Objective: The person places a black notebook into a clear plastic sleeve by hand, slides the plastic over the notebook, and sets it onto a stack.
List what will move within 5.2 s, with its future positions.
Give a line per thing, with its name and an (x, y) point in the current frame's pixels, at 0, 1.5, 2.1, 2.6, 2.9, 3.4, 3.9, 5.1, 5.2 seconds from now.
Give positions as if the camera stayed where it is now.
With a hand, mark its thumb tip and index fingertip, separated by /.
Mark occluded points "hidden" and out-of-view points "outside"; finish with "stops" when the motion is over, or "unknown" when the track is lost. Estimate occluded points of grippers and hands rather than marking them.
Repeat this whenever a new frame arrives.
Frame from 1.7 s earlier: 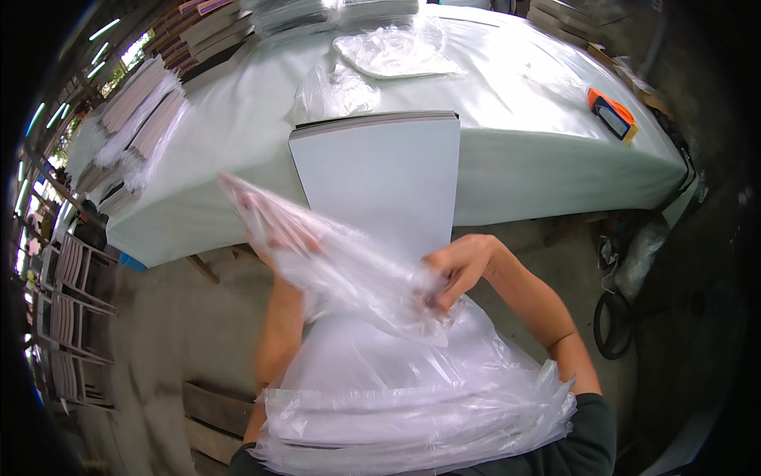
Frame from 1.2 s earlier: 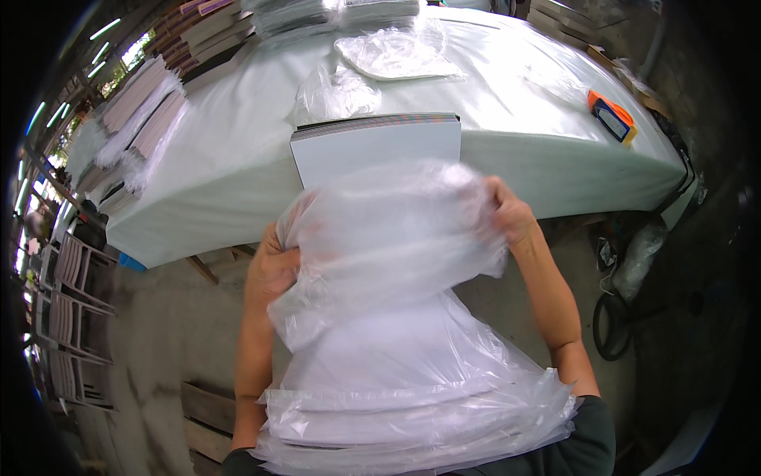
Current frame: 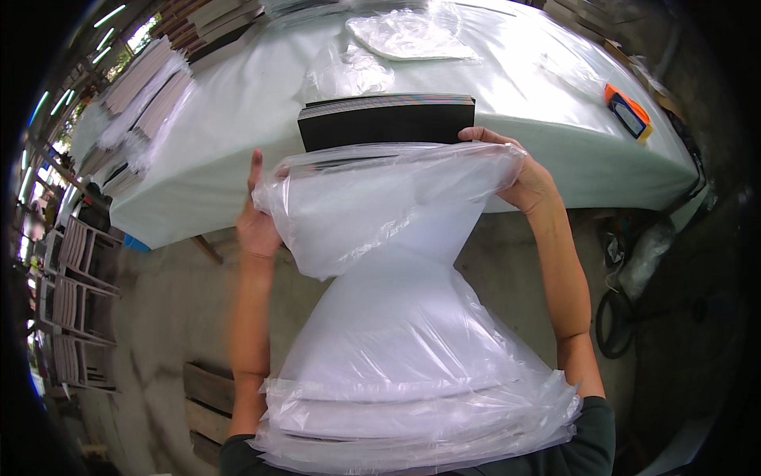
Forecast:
white and black notebook: (386, 208) (392, 216) (392, 326) stops
clear plastic sleeve: (383, 202) (390, 214) (390, 323) stops
clear plastic sleeve: (347, 74) (347, 74) (347, 74) (389, 53) (379, 57) (408, 84) (468, 73) (530, 83) (483, 138)
left hand: (252, 195)/(271, 154) (333, 259)/(339, 268) (315, 78)/(330, 21) outside/(379, 18) (284, 24)/(283, 45) (339, 267)/(323, 258) (271, 177)/(256, 135) (203, 76)/(186, 52) (266, 57)/(257, 26)
right hand: (477, 147)/(460, 137) (466, 215)/(460, 208) (508, 219)/(508, 217) (426, 71)/(446, 24) (481, 40)/(474, 47) (497, 43)/(503, 50) (514, 77)/(509, 70) (525, 65)/(522, 58) (485, 122)/(469, 108)

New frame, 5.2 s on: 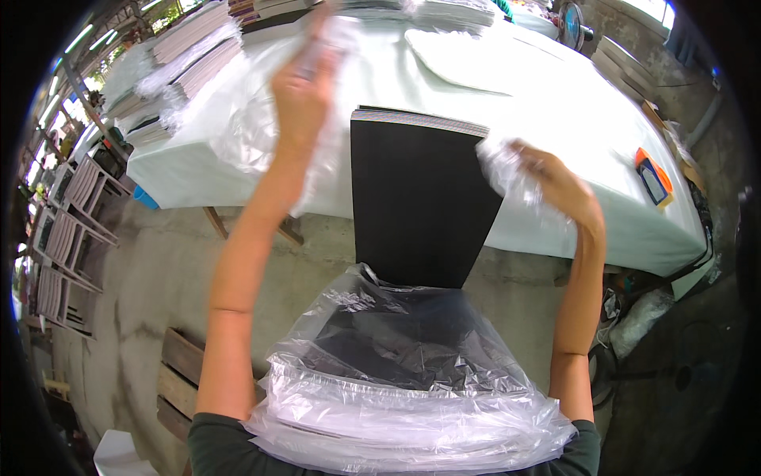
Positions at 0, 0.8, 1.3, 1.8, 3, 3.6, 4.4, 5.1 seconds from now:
clear plastic sleeve: (517, 178) (455, 226) (455, 223) (444, 212) (470, 255) (465, 289) (421, 294) (428, 225)
left hand: (340, 51)/(339, 19) (385, 149)/(360, 63) (427, 155)/(448, 175) (440, 184)/(445, 156) (466, 213)/(476, 179) (477, 238)/(493, 179) (284, 213)/(307, 202) (316, 149)/(304, 121)
right hand: (523, 164)/(512, 147) (517, 196)/(515, 188) (518, 202)/(523, 198) (477, 215)/(467, 206) (487, 267)/(473, 257) (490, 255)/(503, 246) (518, 308)/(503, 294) (529, 203)/(537, 174)

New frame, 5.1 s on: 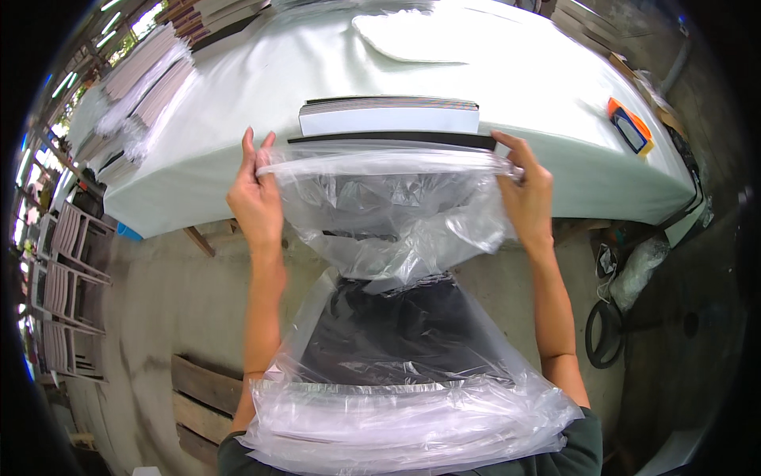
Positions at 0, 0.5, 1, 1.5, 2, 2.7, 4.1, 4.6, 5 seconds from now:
black and white notebook: (390, 196) (391, 207) (390, 196) (396, 270) (380, 311) (390, 197) (405, 353) stops
clear plastic sleeve: (390, 208) (389, 225) (390, 208) (396, 267) (380, 311) (392, 201) (405, 352) stops
clear plastic sleeve: hidden hidden hidden hidden hidden (437, 273) (396, 214) (413, 212) (397, 209)
clear plastic sleeve: hidden hidden hidden hidden hidden hidden (492, 255) (493, 256) (498, 238)
left hand: (264, 154)/(250, 130) (316, 239)/(324, 216) (320, 238)/(325, 230) (332, 274)/(336, 267) (321, 258)/(318, 242) (331, 253)/(327, 254) (374, 162)/(381, 130) (335, 150)/(317, 106) (377, 177)/(386, 176)
right hand: (495, 167)/(499, 136) (496, 194)/(484, 190) (472, 236)/(463, 236) (488, 251)/(475, 249) (487, 350)/(480, 334) (462, 234)/(468, 230) (442, 208)/(445, 190) (478, 177)/(479, 199) (450, 208)/(462, 188)

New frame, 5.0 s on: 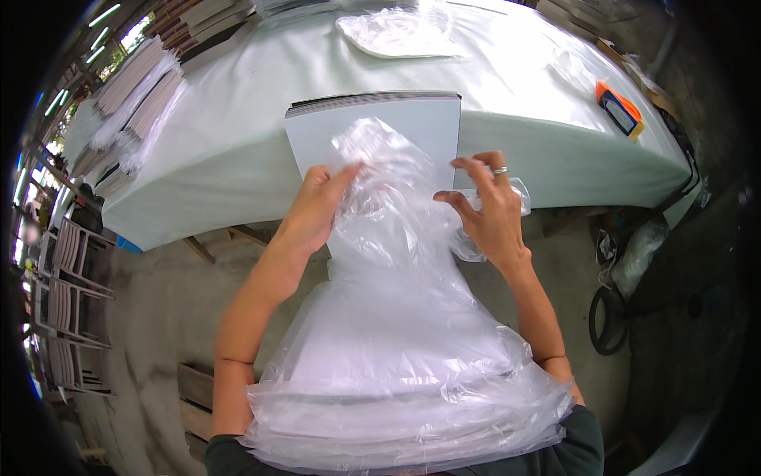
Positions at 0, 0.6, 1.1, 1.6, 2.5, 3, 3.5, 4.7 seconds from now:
white and black notebook: (380, 149) (380, 149) (380, 149) (380, 149) (380, 149) (380, 149) (380, 149) (383, 180)
clear plastic sleeve: (386, 202) (429, 227) (436, 222) (423, 204) (411, 249) (337, 246) (342, 265) (387, 172)
clear plastic sleeve: (487, 226) hidden hidden hidden (501, 271) (491, 265) (476, 301) (485, 191)
left hand: (365, 173)/(374, 172) (400, 221)/(367, 99) (402, 177)/(422, 157) (390, 167)/(404, 145) (415, 236)/(424, 206) (333, 204)/(350, 193) (227, 190)/(248, 203) (293, 163)/(288, 174)
right hand: (438, 198)/(449, 178) (456, 169)/(438, 191) (478, 179)/(455, 197) (479, 169)/(482, 163) (452, 229)/(463, 204) (451, 208)/(419, 195) (434, 247)/(416, 238) (470, 148)/(471, 106)

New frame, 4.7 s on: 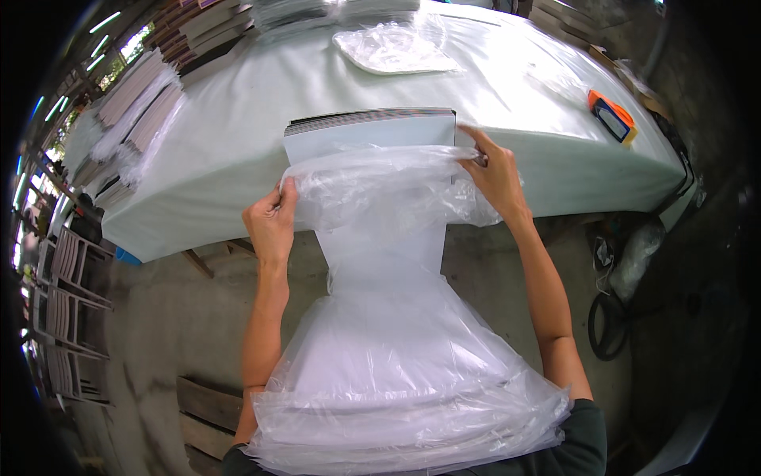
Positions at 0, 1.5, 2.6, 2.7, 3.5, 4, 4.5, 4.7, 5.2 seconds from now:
white and black notebook: (378, 196) (372, 212) (387, 335) stops
clear plastic sleeve: (383, 188) (370, 212) (387, 333) stops
clear plastic sleeve: (478, 205) (468, 243) (413, 251) (404, 225) (406, 228) (440, 190) (384, 203) (384, 195) (384, 208)
left hand: (291, 181)/(287, 191) (308, 240)/(309, 230) (409, 196)/(416, 202) (380, 175)/(400, 190) (376, 174)/(389, 161) (394, 254)/(407, 226) (329, 153)/(363, 142) (351, 177)/(374, 165) (374, 185)/(400, 191)
right hand: (463, 162)/(463, 122) (463, 205)/(454, 204) (423, 212)/(421, 130) (439, 225)/(448, 123) (436, 153)/(440, 145) (494, 115)/(505, 109) (430, 174)/(440, 199) (439, 173)/(445, 197) (421, 208)/(421, 186)

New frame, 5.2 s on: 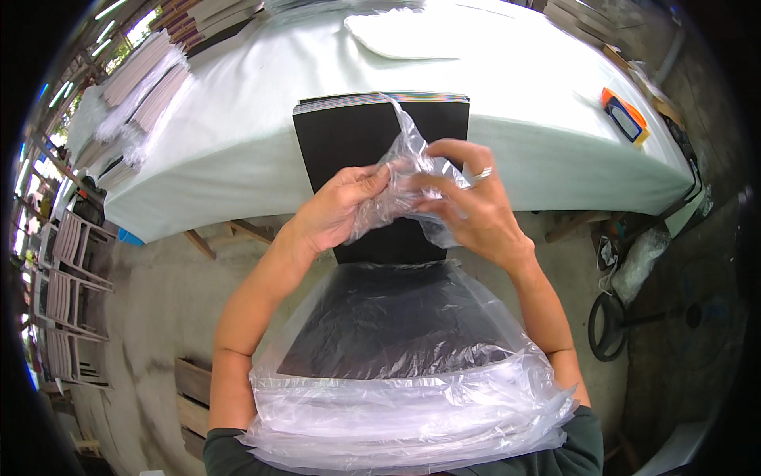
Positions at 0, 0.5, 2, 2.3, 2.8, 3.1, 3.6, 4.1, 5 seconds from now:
black and white notebook: (375, 155) (375, 155) (388, 195) (387, 212) (382, 201) (393, 302) (390, 315) stops
clear plastic sleeve: (404, 184) (408, 223) (385, 174) (380, 198) (384, 197) (393, 302) (390, 313) stops
pile of clear plastic sleeves: (403, 35) (403, 35) (403, 35) (403, 35) (403, 35) (403, 35) (403, 35) (403, 32) (399, 53)
left hand: (386, 167)/(411, 175) (382, 186)/(379, 159) (277, 144)/(285, 132) (276, 162)/(292, 165) (323, 237)/(334, 237) (338, 263)/(340, 263) (272, 218)/(272, 202) (311, 158)/(331, 135) (364, 76)/(338, 60)
right hand: (433, 193)/(435, 170) (440, 165)/(455, 157) (488, 152)/(484, 127) (487, 161)/(482, 158) (461, 226)/(455, 213) (452, 261)/(451, 258) (507, 69)/(511, 60) (427, 64)/(424, 65) (418, 63)/(410, 55)

